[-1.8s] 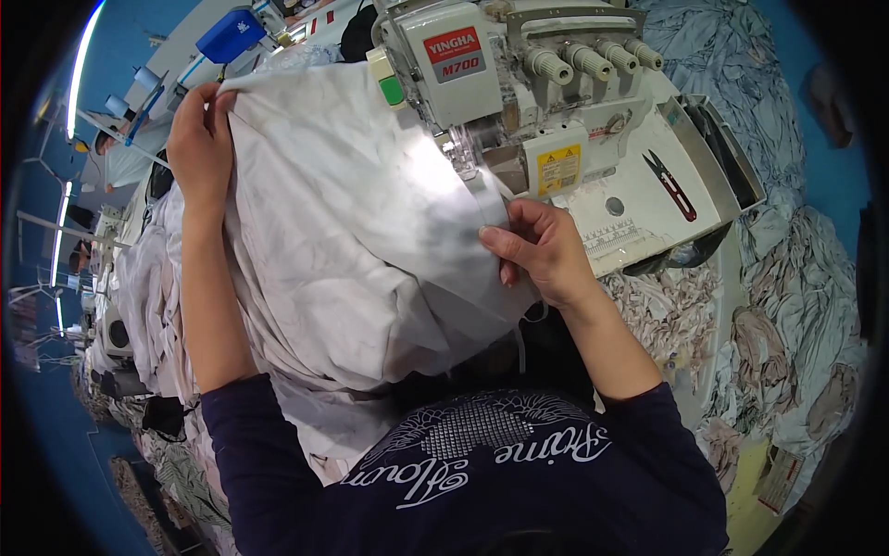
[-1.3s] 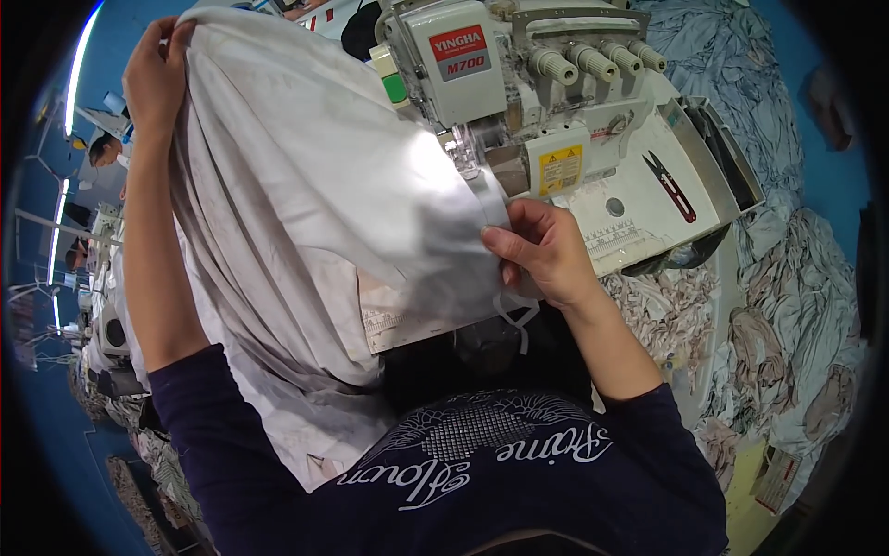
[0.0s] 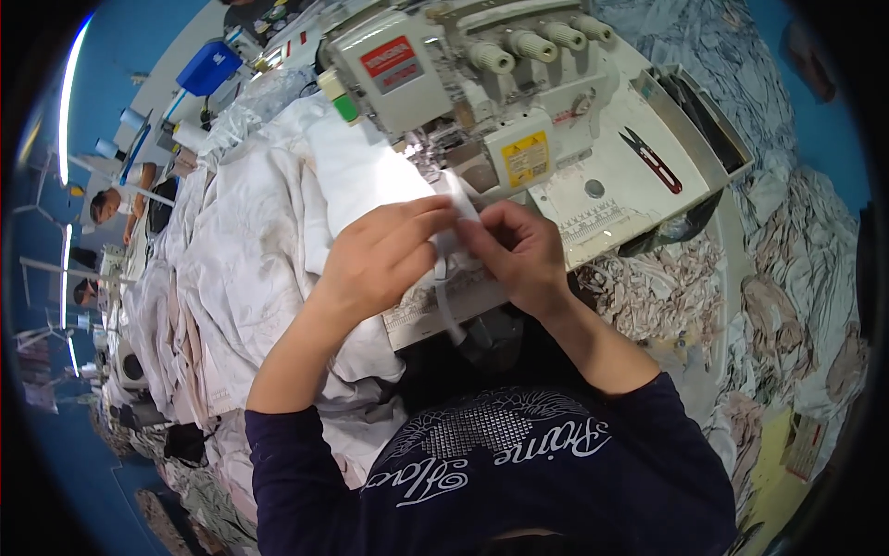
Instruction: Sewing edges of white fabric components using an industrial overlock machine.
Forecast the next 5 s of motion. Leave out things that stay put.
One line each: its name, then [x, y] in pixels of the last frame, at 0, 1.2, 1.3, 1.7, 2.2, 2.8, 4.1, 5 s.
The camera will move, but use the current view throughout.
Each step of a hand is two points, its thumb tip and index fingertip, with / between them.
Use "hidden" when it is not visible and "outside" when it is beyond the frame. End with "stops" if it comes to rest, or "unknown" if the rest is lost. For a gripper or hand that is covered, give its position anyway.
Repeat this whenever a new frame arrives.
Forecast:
large white fabric piece with ties: [285, 229] [273, 243] [273, 241] [261, 239] [261, 256] [261, 278] [295, 284] [325, 284]
left hand: [425, 251]/[451, 221] [410, 251]/[432, 223] [409, 248]/[430, 219] [404, 232]/[420, 208] [364, 189]/[363, 169] [335, 215]/[356, 188] [395, 251]/[429, 199] [372, 166]/[383, 141]
right hand: [463, 226]/[470, 237] [462, 225]/[475, 231] [462, 222]/[474, 217] [453, 217]/[448, 198] [407, 343]/[401, 329] [407, 325]/[409, 316] [476, 259]/[472, 262] [465, 239]/[471, 243]

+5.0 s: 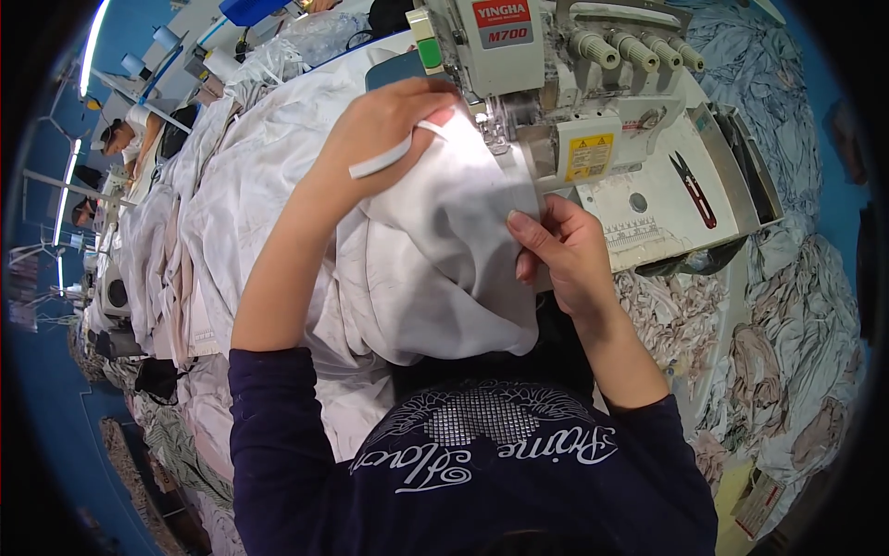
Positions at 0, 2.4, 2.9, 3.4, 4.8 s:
large white fabric piece with ties: [354, 236] [229, 348] [240, 294] [341, 508] [363, 261]
right hand: [515, 220]/[517, 226] [287, 455]/[277, 405] [317, 408]/[293, 381] [625, 441]/[674, 408] [507, 347]/[492, 336]

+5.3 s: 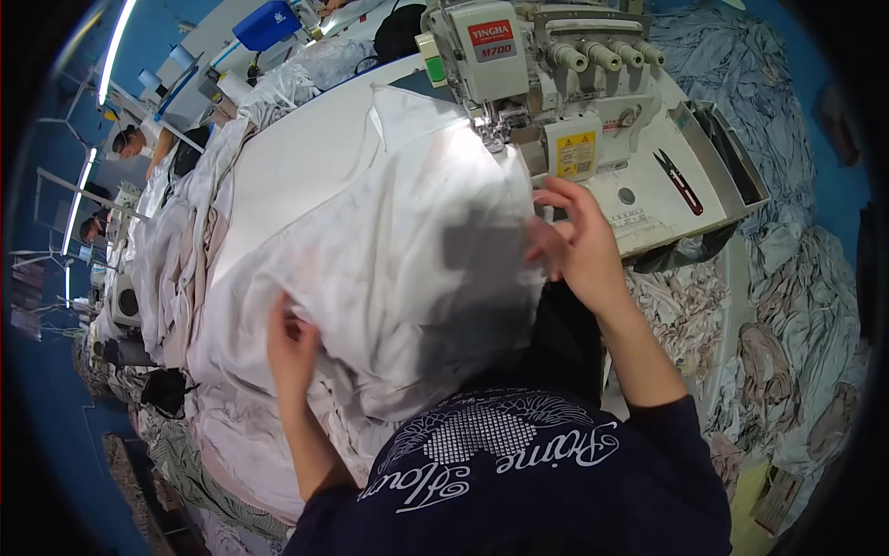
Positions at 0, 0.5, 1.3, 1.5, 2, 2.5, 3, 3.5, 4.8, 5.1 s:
large white fabric piece with ties: [382, 271] [396, 252] [386, 218] [376, 206] [350, 178] [403, 234] [396, 221] [389, 233] [399, 224] [387, 228]
left hand: [303, 323]/[291, 299] [258, 340]/[244, 325] [163, 214]/[164, 220] [138, 159]/[142, 154] [109, 53]/[120, 32] [298, 239]/[300, 228] [296, 131]/[281, 118] [275, 144]/[265, 138] [341, 234]/[335, 219] [260, 133]/[256, 125]
right hand: [547, 209]/[555, 189] [515, 192]/[515, 208] [510, 201]/[514, 211] [510, 201]/[515, 215] [508, 201]/[513, 214] [508, 202]/[516, 215] [516, 199]/[521, 210] [511, 200]/[512, 208] [511, 199]/[515, 208] [514, 206]/[518, 219]

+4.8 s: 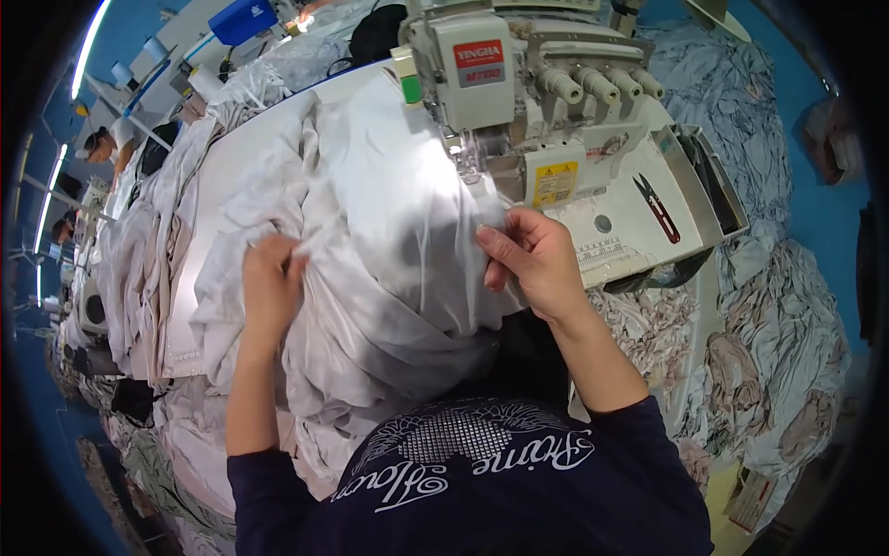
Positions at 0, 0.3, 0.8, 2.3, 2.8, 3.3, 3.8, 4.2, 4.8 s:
large white fabric piece with ties: [361, 257] [349, 266] [322, 229] [335, 192] [329, 233] [347, 241] [340, 229] [311, 221] [287, 197]
left hand: [303, 262]/[297, 246] [219, 156]/[215, 147] [195, 55]/[192, 48] unknown

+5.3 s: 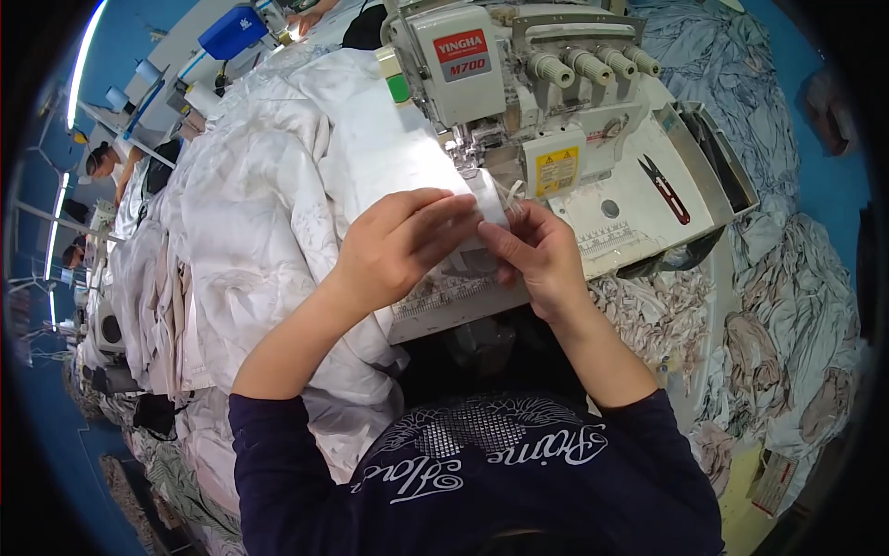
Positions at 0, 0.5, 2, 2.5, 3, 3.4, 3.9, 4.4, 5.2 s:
large white fabric piece with ties: [292, 202] [293, 198] [296, 254] [295, 261] [301, 247] [304, 241] [307, 243] [332, 257] [355, 244]
left hand: [438, 243]/[471, 216] [439, 248]/[460, 226] [348, 207]/[391, 184] [396, 259]/[442, 222] [420, 254]/[468, 219] [415, 246]/[466, 203] [419, 237]/[465, 200] [381, 155]/[416, 131] [365, 97]/[361, 79]
right hand: [485, 232]/[495, 232] [484, 239]/[479, 212] [460, 341]/[456, 325] [497, 292]/[504, 250] [512, 237]/[524, 194] [506, 251]/[510, 232] [506, 264]/[501, 267] [491, 234]/[490, 238] [501, 220]/[496, 225]

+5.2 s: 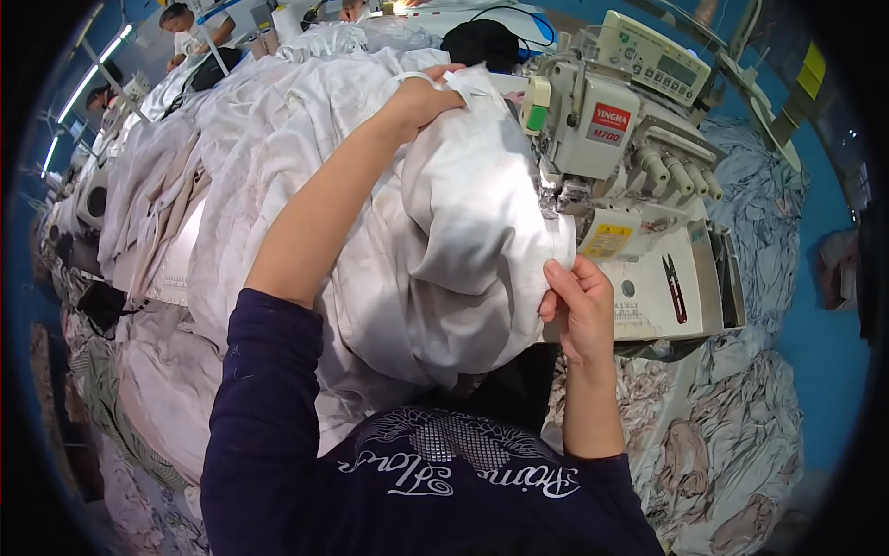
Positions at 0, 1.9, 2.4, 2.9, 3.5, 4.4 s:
large white fabric piece with ties: [403, 229] [288, 335] [276, 348] [381, 260] [364, 227] [394, 271]
left hand: [465, 100]/[465, 82] [236, 344]/[259, 335] unknown
right hand: [553, 263]/[545, 265] [481, 275]/[426, 235] [328, 376]/[328, 365] [505, 458]/[503, 413] [476, 362]/[479, 339] [519, 412]/[521, 402]

